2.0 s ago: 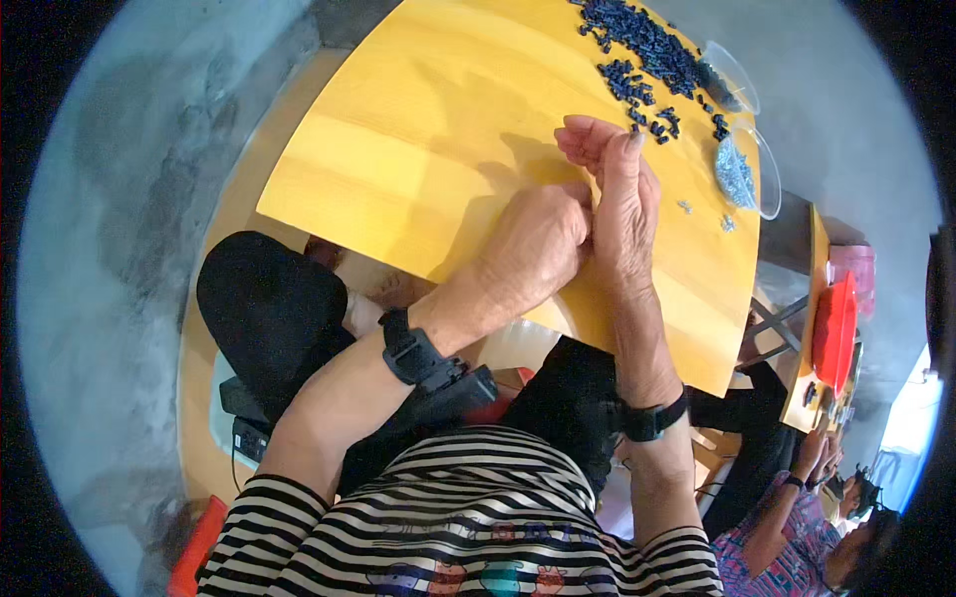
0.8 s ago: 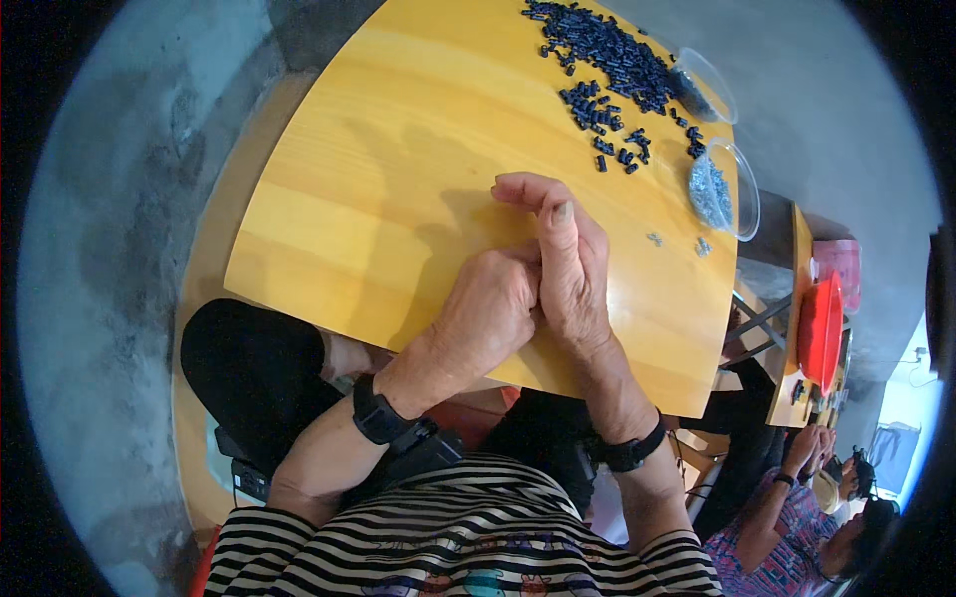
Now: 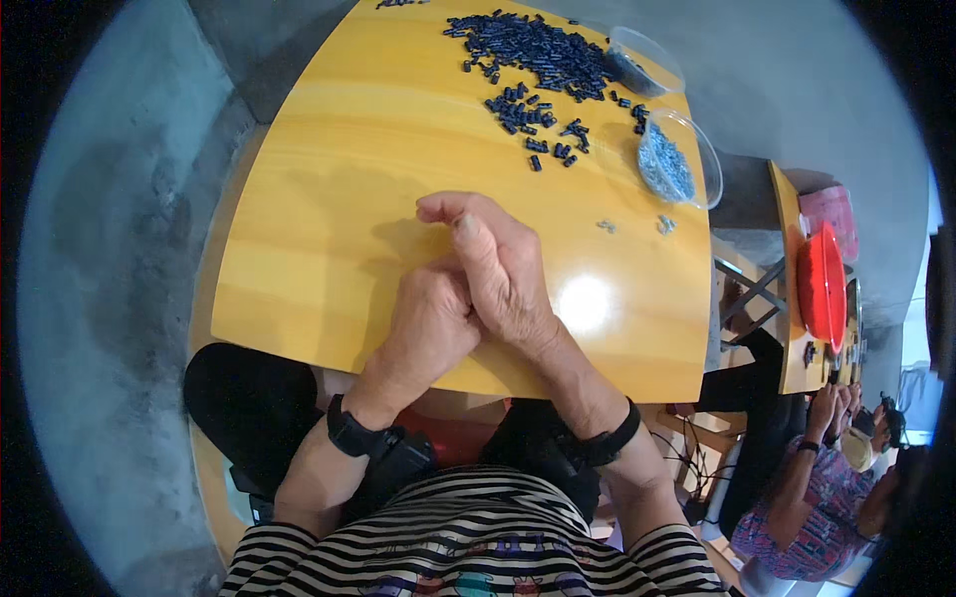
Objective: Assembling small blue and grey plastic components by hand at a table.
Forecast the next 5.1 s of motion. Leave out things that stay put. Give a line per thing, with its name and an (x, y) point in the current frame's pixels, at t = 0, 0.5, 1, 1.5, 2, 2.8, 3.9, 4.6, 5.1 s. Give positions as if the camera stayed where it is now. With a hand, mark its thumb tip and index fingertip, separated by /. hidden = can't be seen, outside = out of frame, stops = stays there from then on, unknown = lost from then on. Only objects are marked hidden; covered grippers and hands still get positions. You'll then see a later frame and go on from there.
small dark blue plastic piece: (535, 163) (535, 163) (535, 163) (535, 163) (535, 163) (531, 142) (523, 258) (521, 280) hidden
left hand: (497, 293)/(495, 284) (531, 355)/(532, 345) (556, 414)/(562, 407) (590, 421)/(589, 412) (515, 319)/(514, 311) (249, 457)/(186, 329) (502, 261)/(504, 233) (519, 266)/(523, 264) (507, 255)/(516, 246)
right hand: (458, 222)/(437, 207) (507, 376)/(529, 328) (532, 433)/(565, 401) (634, 411)/(665, 389) (752, 329)/(766, 315) (536, 156)/(546, 150) (529, 262)/(527, 252) (573, 281)/(580, 264) (616, 216)/(617, 207)

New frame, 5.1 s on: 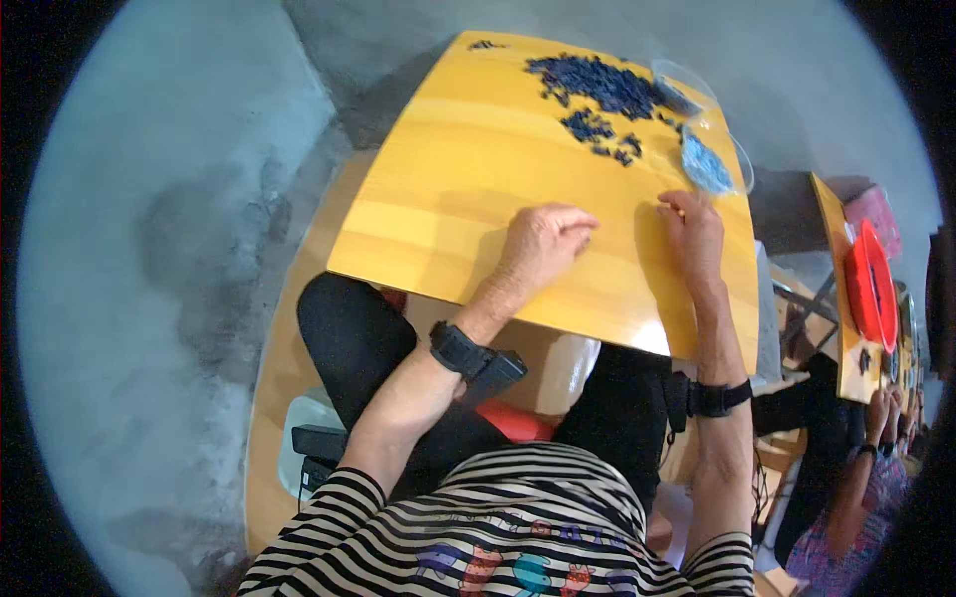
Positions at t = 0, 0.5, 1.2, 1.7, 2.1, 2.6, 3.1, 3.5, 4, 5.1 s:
small dark blue plastic piece: hidden hidden hidden hidden (595, 237) (591, 230) (596, 230) (599, 228) (596, 227) (613, 252)
left hand: (584, 233)/(591, 228) (591, 239)/(595, 240) (603, 239)/(605, 227) (604, 233)/(602, 230) (592, 220)/(597, 218) (581, 218)/(585, 213) (584, 215)/(588, 209) (587, 214)/(594, 206) (586, 213)/(596, 206) (603, 226)/(613, 230)
right hand: (670, 212)/(670, 204) (669, 205)/(671, 206) (618, 218)/(611, 209) (616, 215)/(605, 203) (599, 237)/(600, 221) (595, 234)/(595, 226) (609, 231)/(605, 223) (611, 229)/(609, 220) (597, 232)/(599, 220) (625, 230)/(627, 225)

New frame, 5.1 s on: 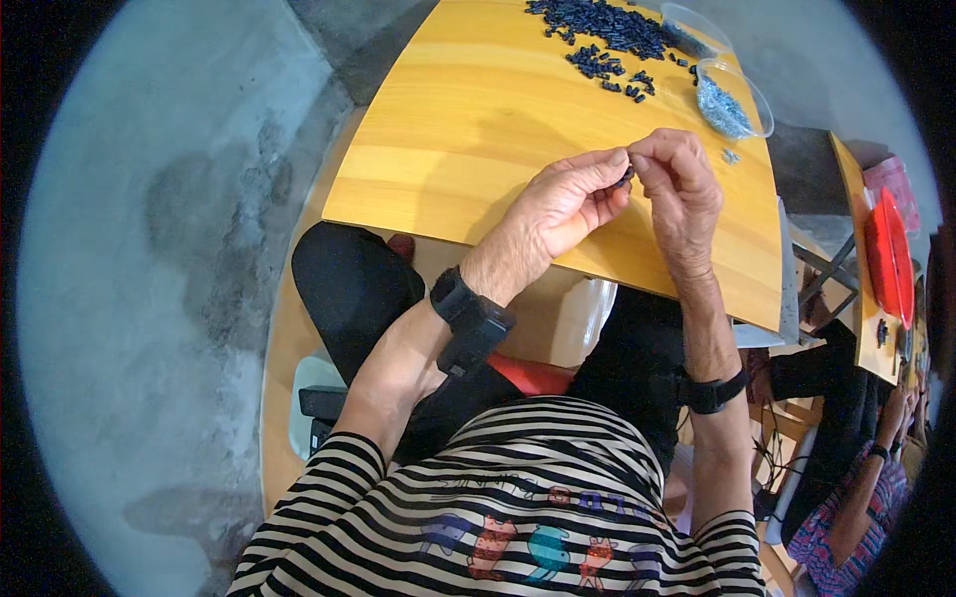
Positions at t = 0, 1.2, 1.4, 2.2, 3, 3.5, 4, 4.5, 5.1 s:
small dark blue plastic piece: (626, 176) (643, 176) (644, 177) (651, 182) (644, 183) (636, 169) (641, 179) (638, 176) (644, 193)
tiny grey insert: hidden hidden hidden hidden (661, 177) (666, 176) (653, 181) (655, 186) (650, 194)
left hand: (613, 154)/(625, 159) (630, 175)/(636, 165) (633, 180)/(636, 170) (640, 190)/(645, 181) (639, 191)/(640, 185) (631, 174)/(633, 168) (635, 184)/(639, 178) (634, 180)/(634, 174) (636, 195)/(639, 188)
right hand: (638, 159)/(640, 152) (658, 179)/(650, 177) (657, 182)/(648, 180) (667, 176)/(657, 175) (665, 177)/(661, 172) (672, 170)/(665, 168) (659, 178)/(652, 175) (662, 182)/(651, 175) (661, 187)/(652, 175)

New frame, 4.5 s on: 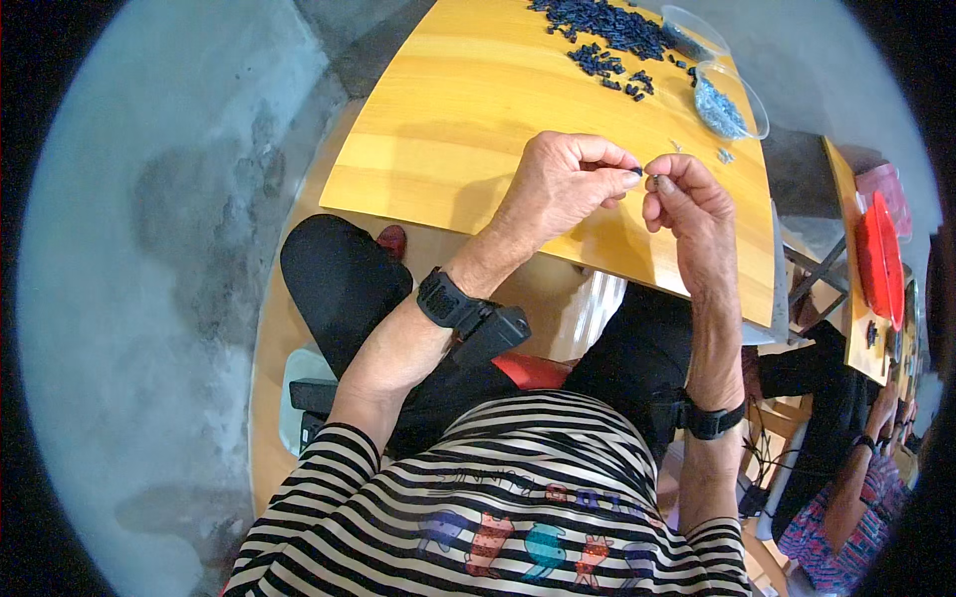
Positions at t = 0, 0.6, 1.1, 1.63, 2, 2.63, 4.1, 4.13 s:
tiny grey insert: (653, 182) (648, 189) (645, 188) hidden hidden hidden (644, 163) (644, 162)
right hand: (660, 178)/(650, 171) (659, 183)/(651, 171) (650, 179)/(645, 170) (668, 172)/(668, 161) (658, 179)/(666, 167) (655, 180)/(658, 170) (681, 138)/(686, 136) (678, 139)/(684, 138)

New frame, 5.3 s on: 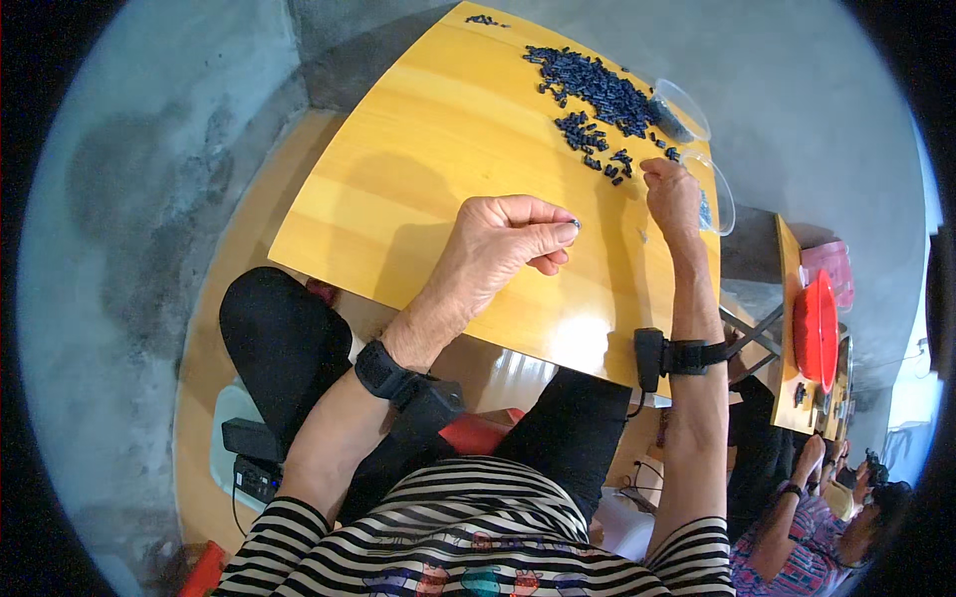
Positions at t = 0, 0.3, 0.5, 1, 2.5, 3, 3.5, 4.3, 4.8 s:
small dark blue plastic piece: (575, 224) (574, 226) (578, 224) (612, 242) (638, 287) (633, 281) (632, 276) (631, 267) (638, 276)
tiny grey insert: (578, 225) (577, 227) (581, 225) (616, 244) hidden hidden hidden hidden hidden
dark blue plastic cap: hidden hidden hidden (661, 232) (650, 278) (642, 283) (628, 267) (636, 266) (647, 270)
left hand: (570, 227)/(571, 227) (570, 229)/(570, 231) (574, 229)/(573, 229) (606, 251)/(606, 244) (630, 301)/(633, 284) (624, 293)/(628, 280) (616, 271)/(622, 267) (627, 277)/(628, 268) (632, 290)/(638, 262)
right hand: (648, 173)/(646, 167) (632, 173)/(630, 169) (629, 171)/(630, 167) (676, 232)/(656, 205) (656, 286)/(647, 256) (651, 286)/(637, 264) (626, 262)/(611, 247) (659, 241)/(617, 231) (670, 244)/(622, 236)

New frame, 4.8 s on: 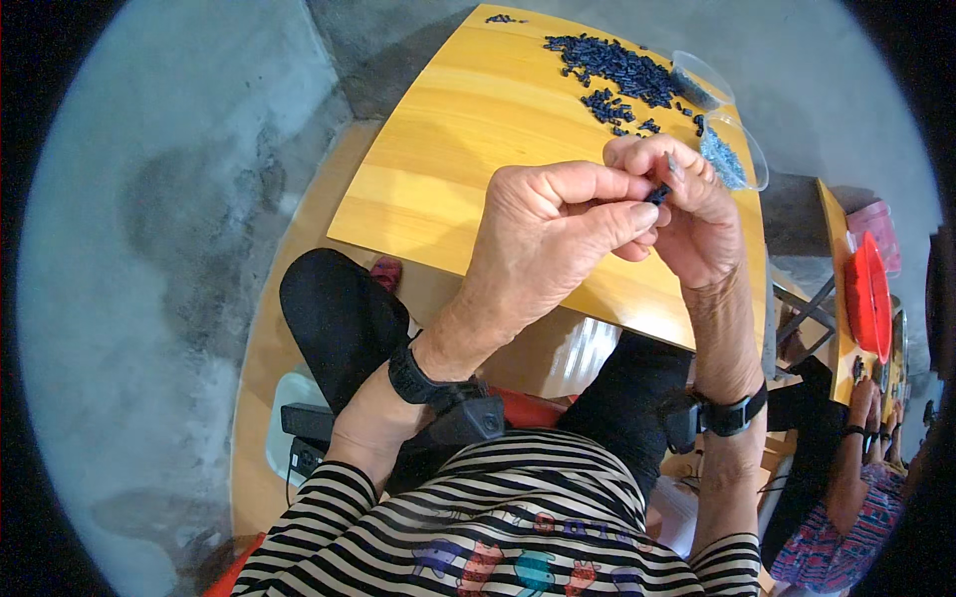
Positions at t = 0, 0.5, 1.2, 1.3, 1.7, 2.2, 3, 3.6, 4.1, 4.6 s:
small dark blue plastic piece: (653, 199) (635, 180) (636, 184) (632, 188) (632, 210) hidden hidden (601, 224) (602, 226) hidden
dark blue plastic cap: (660, 193) (643, 174) (639, 180) (635, 186) (635, 209) hidden hidden (604, 225) (607, 223) hidden
left hand: (648, 210)/(652, 188) (632, 190)/(632, 173) (638, 193)/(640, 176) (639, 197)/(641, 183) (635, 221)/(633, 214) (619, 237)/(622, 227) (606, 236)/(601, 224) (603, 234)/(598, 223) (598, 232)/(595, 221) (590, 224)/(581, 220)
right hand: (676, 165)/(632, 165) (669, 138)/(621, 141) (644, 157)/(624, 152) (637, 164)/(619, 157) (640, 196)/(621, 189) (620, 216)/(608, 212) (609, 220)/(603, 216) (608, 216)/(604, 216) (641, 112)/(597, 119) (572, 138)/(544, 150)

